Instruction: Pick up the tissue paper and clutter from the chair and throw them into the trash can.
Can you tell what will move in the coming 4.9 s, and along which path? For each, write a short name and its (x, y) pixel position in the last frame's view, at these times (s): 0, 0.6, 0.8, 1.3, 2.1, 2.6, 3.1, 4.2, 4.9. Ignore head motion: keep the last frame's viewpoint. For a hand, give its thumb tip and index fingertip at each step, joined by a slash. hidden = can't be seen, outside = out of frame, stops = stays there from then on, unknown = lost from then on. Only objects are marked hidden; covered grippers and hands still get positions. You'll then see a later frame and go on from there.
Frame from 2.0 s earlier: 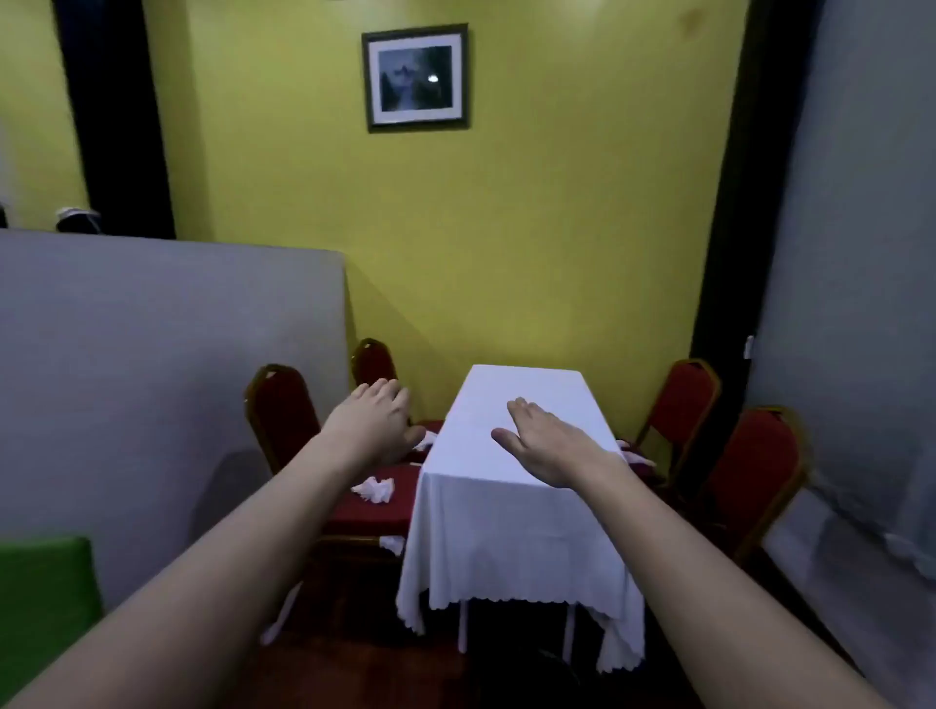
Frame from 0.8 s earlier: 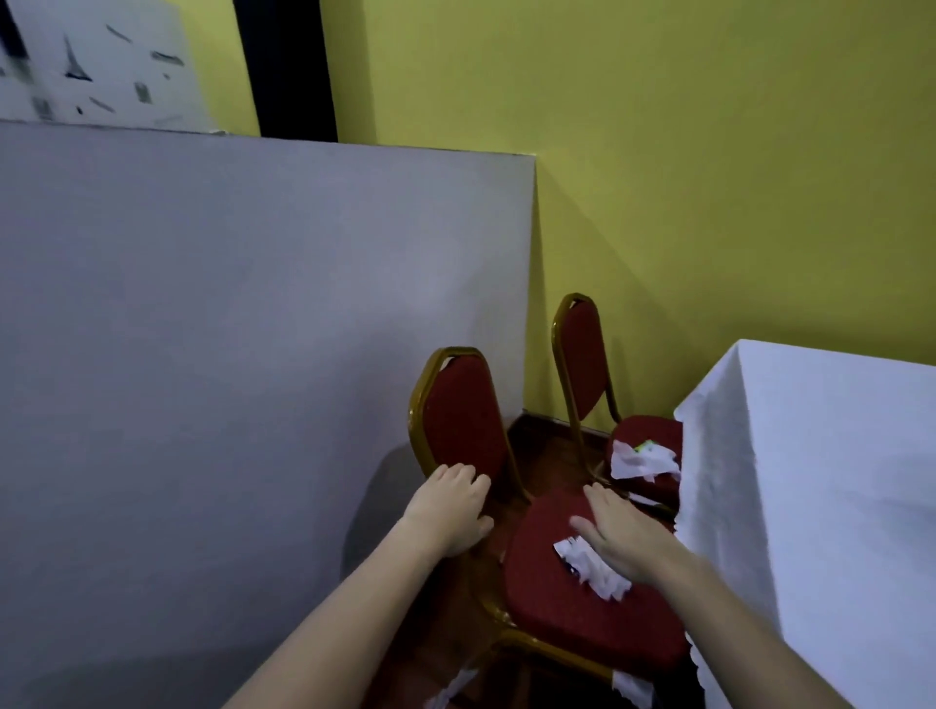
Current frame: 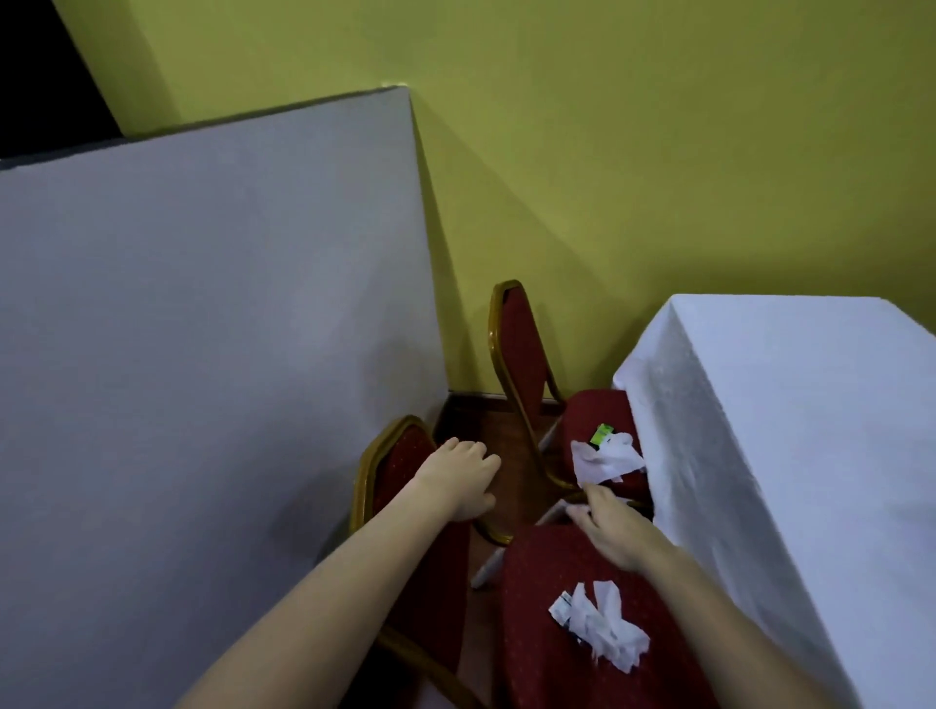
white tissue with green box: (605, 455) (605, 455) (605, 455) (605, 455) (605, 455) (605, 455) (605, 455) (608, 462) (596, 479)
left hand: (491, 490)/(489, 458) (514, 455)/(525, 440) (535, 467)/(547, 456) (543, 458)/(557, 454) (524, 434)/(539, 434) (543, 416)/(554, 416) (539, 390)/(553, 389) (625, 456)/(627, 432) (608, 472)/(613, 470)
right hand: (571, 505)/(581, 496) (583, 477)/(608, 477) (574, 501)/(609, 504) (559, 488)/(594, 504) (557, 461)/(590, 482) (555, 436)/(581, 461) (559, 405)/(581, 419) (598, 498)/(624, 510) (590, 509)/(617, 516)

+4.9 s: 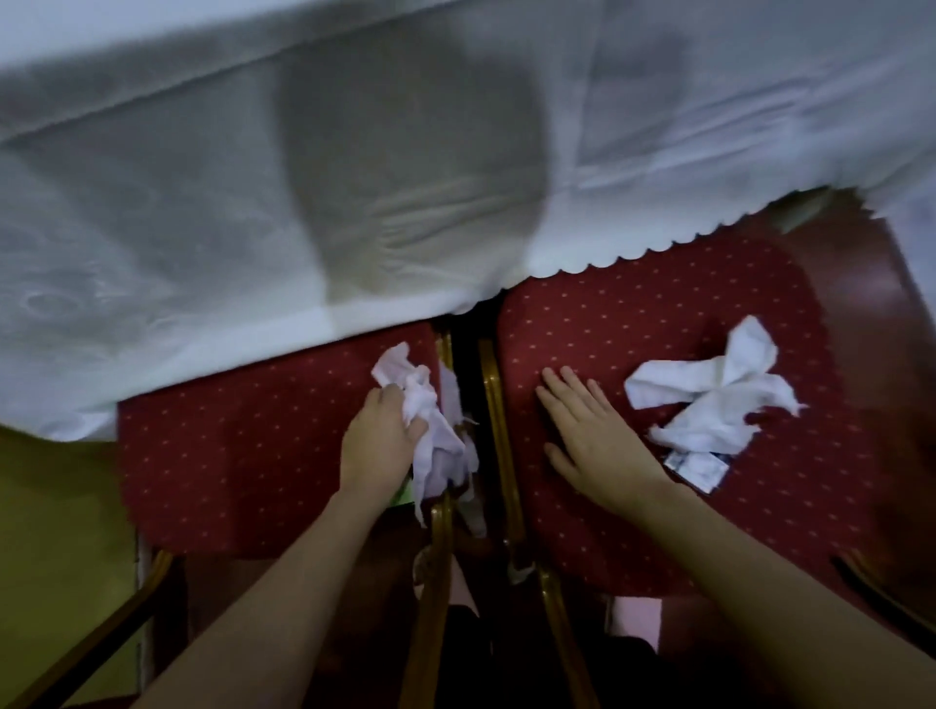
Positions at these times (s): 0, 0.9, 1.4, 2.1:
white tissue with green box: (426, 436) (620, 474) outside outside
white tissue with black-and-white box: (714, 405) (701, 461) outside outside
left hand: (418, 413)/(404, 403) (623, 422)/(588, 454) outside/(881, 525) unknown
right hand: (546, 441)/(537, 382) (695, 478)/(695, 426) outside outside

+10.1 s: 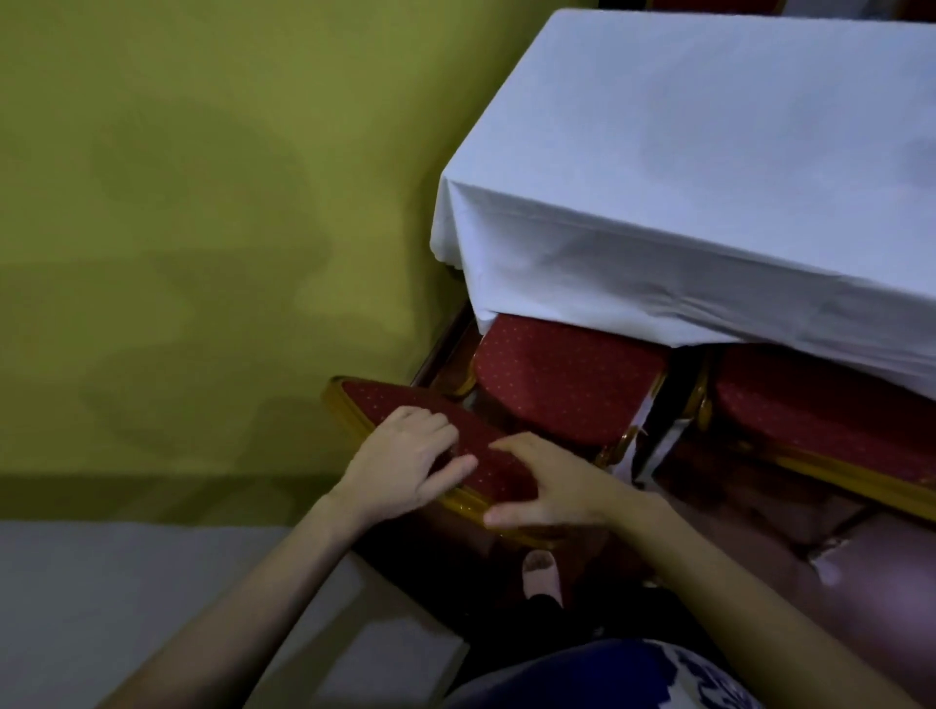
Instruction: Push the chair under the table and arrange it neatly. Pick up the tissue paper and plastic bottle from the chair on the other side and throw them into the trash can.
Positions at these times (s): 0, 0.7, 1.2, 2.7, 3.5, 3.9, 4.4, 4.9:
red chair with gold frame: (512, 431) (544, 393) (561, 363) hidden hidden hidden hidden hidden
left hand: (476, 454)/(446, 455) (489, 430)/(470, 385) (524, 382)/(493, 345) outside outside outside outside outside
right hand: (483, 516)/(486, 439) (576, 479)/(554, 416) (597, 417)/(592, 386) outside outside outside outside outside

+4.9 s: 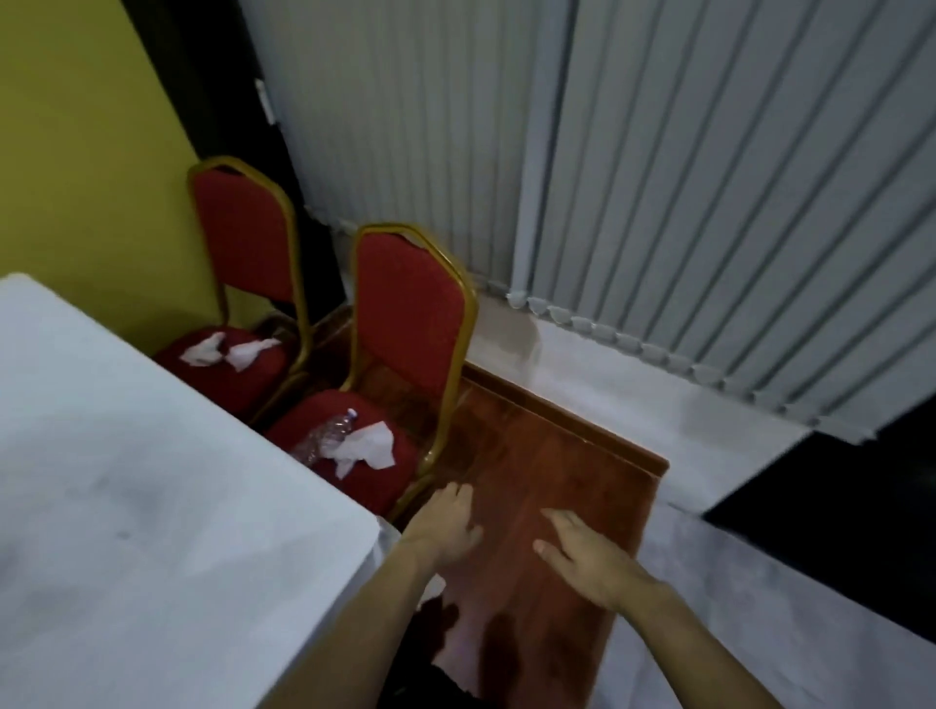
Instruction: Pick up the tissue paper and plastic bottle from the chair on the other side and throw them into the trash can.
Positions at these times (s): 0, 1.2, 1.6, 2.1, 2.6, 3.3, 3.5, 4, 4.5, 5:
pair of small crumpled tissues: (228, 351) (228, 351) (228, 351) (228, 351) (228, 351) (228, 351) (228, 351) (228, 351) (227, 352) (278, 383)
left hand: (478, 527)/(469, 497) (380, 364)/(362, 370) (357, 315)/(340, 318) (355, 297)/(342, 314) (366, 314)/(358, 329) (303, 314)/(288, 329) (290, 318)/(283, 333) (240, 368)/(212, 383) (256, 370)/(227, 383) (306, 384)/(295, 395)
right hand: (534, 537)/(541, 503) (400, 335)/(378, 330) (364, 284)/(346, 279) (350, 283)/(326, 289) (351, 281)/(329, 289) (315, 287)/(293, 296) (299, 294)/(280, 304) (238, 348)/(196, 352) (236, 353)/(214, 361) (287, 373)/(278, 382)

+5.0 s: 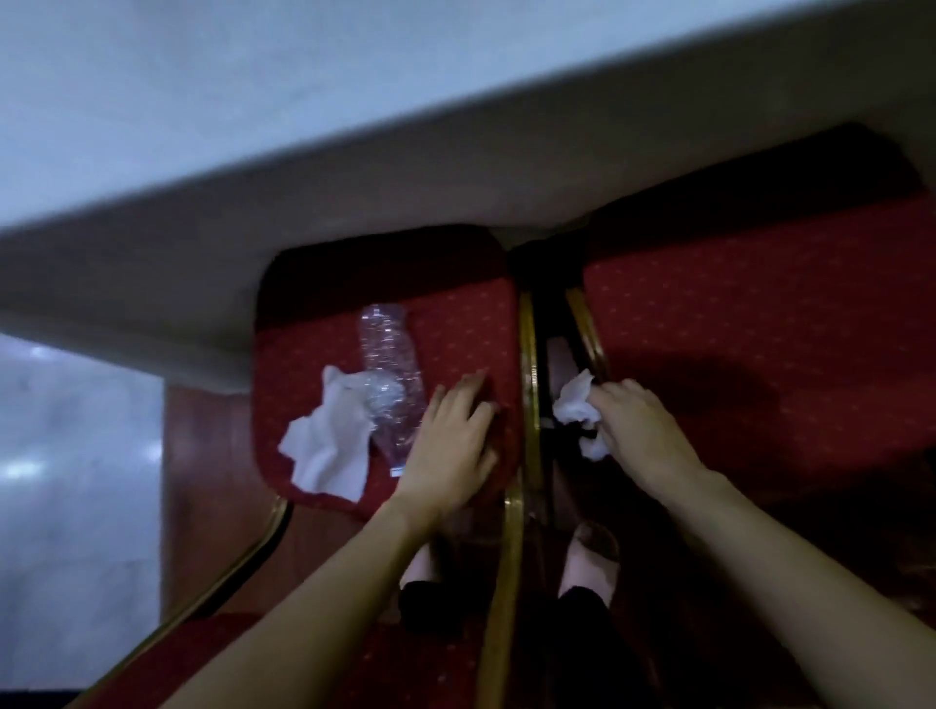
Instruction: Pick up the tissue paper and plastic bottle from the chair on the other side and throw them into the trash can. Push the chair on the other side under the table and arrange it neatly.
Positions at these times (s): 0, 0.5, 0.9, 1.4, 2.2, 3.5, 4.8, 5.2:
pair of small crumpled tissues: (582, 409) (428, 365) (398, 387) (165, 482) outside (126, 270) (219, 278) (219, 278)
clear plastic bottle: (392, 383) (391, 379) (375, 409) (118, 514) outside (109, 288) (207, 301) (207, 301)
large white tissue: (332, 434) (348, 419) (336, 465) (72, 519) outside (7, 292) (152, 272) (152, 272)
left hand: (488, 444)/(496, 409) (351, 432)/(303, 388) (306, 453)/(312, 451) outside/(16, 567) outside outside (54, 245)/(68, 248) outside
right hand: (592, 440)/(586, 411) (346, 405)/(416, 371) (324, 439)/(383, 390) outside/(23, 551) outside outside/(30, 246) (99, 248)/(133, 236) outside

